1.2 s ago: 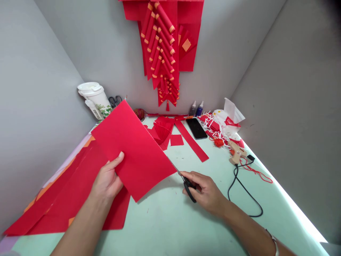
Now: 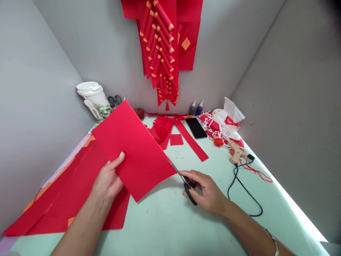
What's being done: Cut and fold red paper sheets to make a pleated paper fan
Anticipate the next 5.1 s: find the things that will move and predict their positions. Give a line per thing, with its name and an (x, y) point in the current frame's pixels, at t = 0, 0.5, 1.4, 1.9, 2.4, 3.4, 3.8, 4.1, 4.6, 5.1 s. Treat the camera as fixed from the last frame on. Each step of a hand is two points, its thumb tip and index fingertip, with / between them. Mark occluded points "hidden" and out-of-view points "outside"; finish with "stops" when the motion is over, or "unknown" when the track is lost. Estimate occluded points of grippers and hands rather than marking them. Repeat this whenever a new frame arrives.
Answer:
red rectangular paper sheet: (133, 150) (133, 150) (132, 150) (136, 151) (136, 151) (138, 153) stops
left hand: (126, 154)/(125, 146) (127, 155)/(127, 148) (127, 155)/(126, 147) (129, 156)/(128, 147) (129, 156)/(129, 148) stops

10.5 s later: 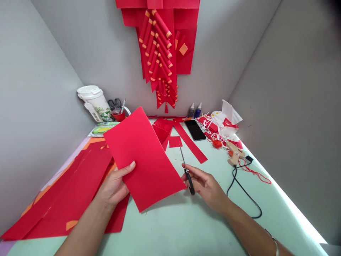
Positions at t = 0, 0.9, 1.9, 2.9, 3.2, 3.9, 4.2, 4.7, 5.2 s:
black-handled scissors: (186, 171) (183, 181) (182, 179) (182, 179) (182, 179) (182, 178) (182, 178) (182, 178) (185, 178)
right hand: (188, 181)/(182, 165) (187, 190)/(177, 173) (189, 190)/(178, 170) stops

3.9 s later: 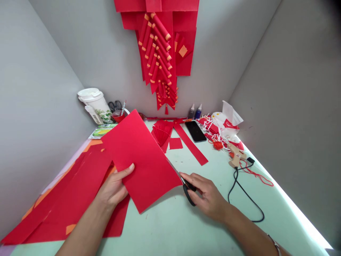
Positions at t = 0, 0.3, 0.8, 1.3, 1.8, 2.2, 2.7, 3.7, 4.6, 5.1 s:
red rectangular paper sheet: (140, 161) (140, 161) (140, 161) (140, 161) (141, 163) (140, 161) (139, 161) (138, 160) (133, 157) (135, 158)
black-handled scissors: (183, 181) (183, 181) (183, 181) (186, 181) (185, 185) (183, 190) (185, 186) (188, 189) (185, 181) (184, 182)
right hand: (189, 191)/(179, 174) (189, 190)/(179, 174) (189, 190)/(179, 174) (190, 191)/(180, 173) (188, 196)/(179, 177) (189, 200)/(177, 180) (190, 195)/(177, 177) (193, 191)/(179, 173) stops

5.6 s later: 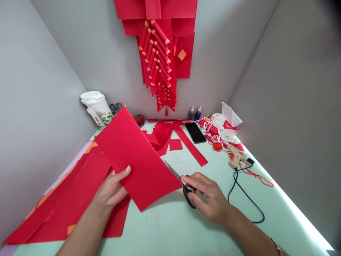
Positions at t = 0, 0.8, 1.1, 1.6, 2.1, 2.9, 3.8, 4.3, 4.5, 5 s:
red rectangular paper sheet: (136, 159) (138, 161) (138, 161) (139, 161) (140, 160) hidden (166, 192) (150, 175) (146, 173) (139, 169)
black-handled scissors: (183, 183) (183, 182) (183, 181) (183, 180) (185, 178) (194, 164) (194, 163) (186, 168) (185, 171) (182, 180)
right hand: (191, 194)/(181, 178) (191, 191)/(181, 176) (191, 190)/(181, 175) (191, 189)/(181, 174) (192, 187)/(183, 172) (207, 167)/(193, 162) (189, 178)/(189, 161) (201, 169)/(186, 165) (193, 180)/(184, 167) (186, 191)/(179, 173)

